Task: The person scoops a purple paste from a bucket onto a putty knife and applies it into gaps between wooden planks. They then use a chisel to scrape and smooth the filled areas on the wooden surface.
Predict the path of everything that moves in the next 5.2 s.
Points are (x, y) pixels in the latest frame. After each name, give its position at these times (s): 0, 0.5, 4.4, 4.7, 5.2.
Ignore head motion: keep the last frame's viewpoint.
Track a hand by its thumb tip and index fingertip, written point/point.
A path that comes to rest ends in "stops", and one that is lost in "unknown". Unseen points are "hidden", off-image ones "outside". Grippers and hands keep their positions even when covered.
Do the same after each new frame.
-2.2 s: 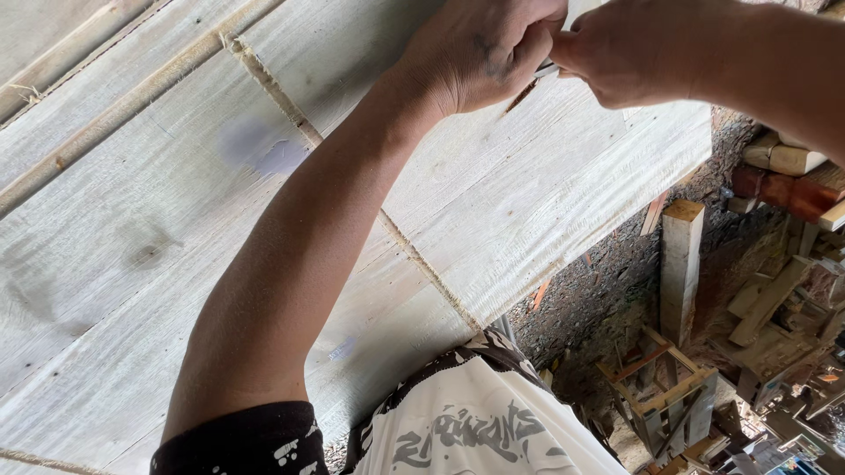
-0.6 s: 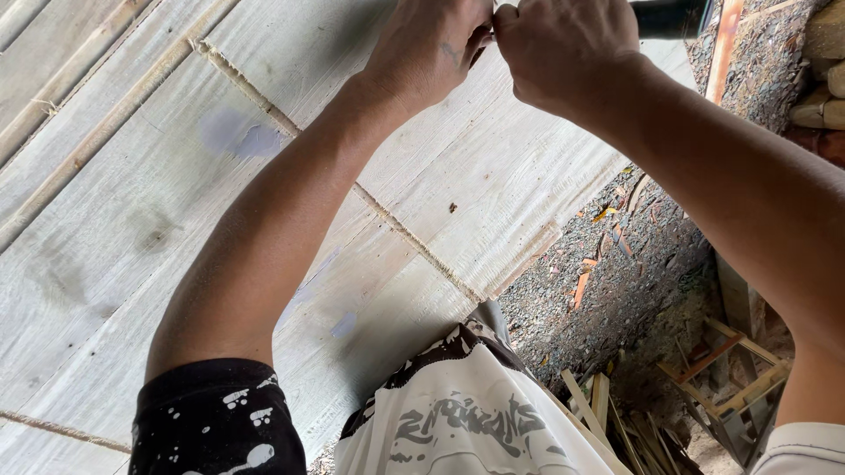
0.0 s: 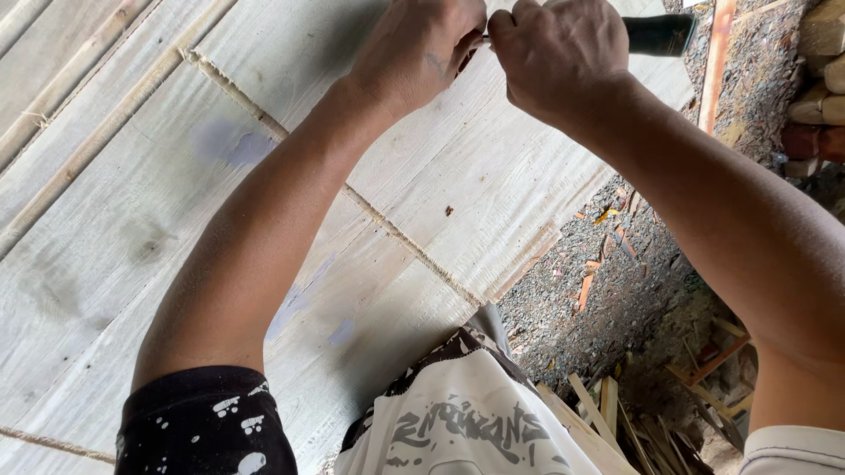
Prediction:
green-handled chisel: (588, 37) hidden (646, 45) (742, 33) (765, 60)
left hand: (480, 21)/(476, 26) (476, 18)/(477, 13) (463, 67)/outside (579, 307)/(628, 249) (578, 337)/(627, 297)
right hand: (517, 26)/(519, 23) (512, 14)/(513, 19) (600, 44)/(621, 61) (686, 57)/(692, 59) (715, 54)/(727, 54)

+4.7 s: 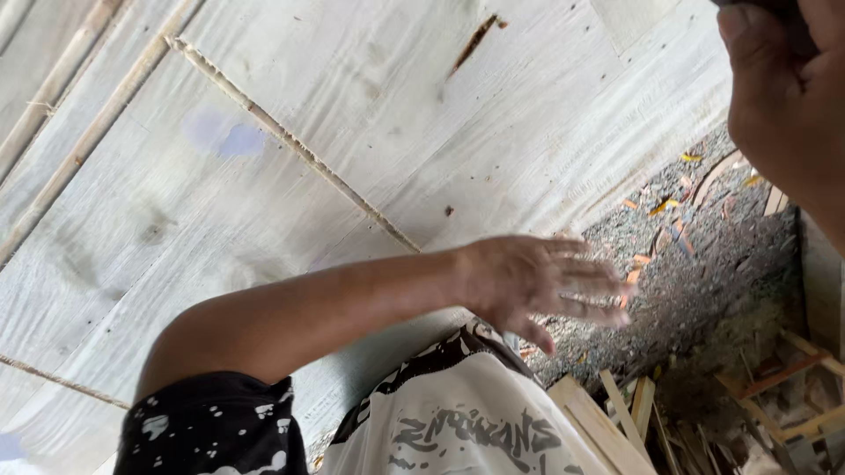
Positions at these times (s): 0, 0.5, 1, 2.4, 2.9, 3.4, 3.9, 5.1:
green-handled chisel: (792, 26) (816, 63) (812, 119) (682, 269) (645, 281) (681, 270) (709, 264) hidden
left hand: (567, 338)/(632, 277) (574, 363)/(636, 323) (598, 321)/(619, 245) (617, 183)/(586, 107) (611, 186)/(586, 108) (650, 237)/(648, 170) (544, 372)/(528, 378) (489, 359)/(490, 353)
right hand: (716, 56)/(726, 57) (748, 56)/(767, 54) (777, 118)/(764, 119) (656, 235)/(667, 260) (614, 267)/(628, 273) (670, 223)/(670, 245) (706, 197)/(709, 231) (584, 243)/(630, 249)

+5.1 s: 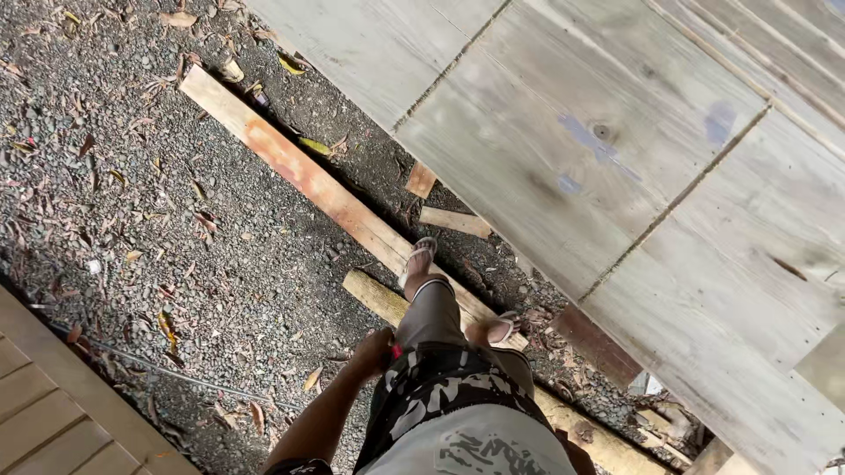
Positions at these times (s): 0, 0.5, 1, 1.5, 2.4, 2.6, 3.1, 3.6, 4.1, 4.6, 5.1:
green-handled chisel: hidden hidden (337, 156) (271, 118) outside outside outside outside outside outside outside
left hand: (392, 337)/(393, 338) (325, 277)/(330, 287) (287, 277)/(294, 292) (182, 225)/(194, 234) (44, 90)/(61, 93) outside outside outside outside outside outside
right hand: (550, 404)/(554, 449) (469, 315)/(473, 345) (290, 141)/(311, 145) (228, 100)/(253, 94) outside outside outside outside outside outside outside

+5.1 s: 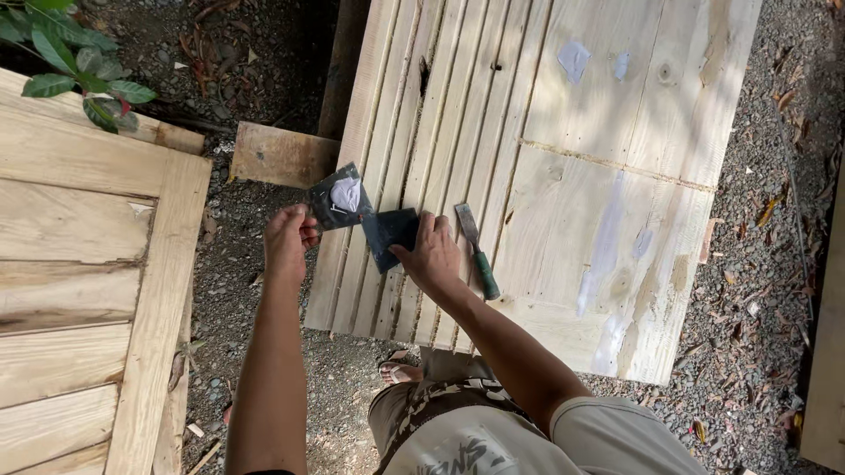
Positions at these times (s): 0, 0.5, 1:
plain dark flat putty scraper: (392, 237) (392, 240) (401, 261)
right hand: (391, 249)/(426, 216) (400, 246)/(426, 225) (417, 257)/(416, 246)

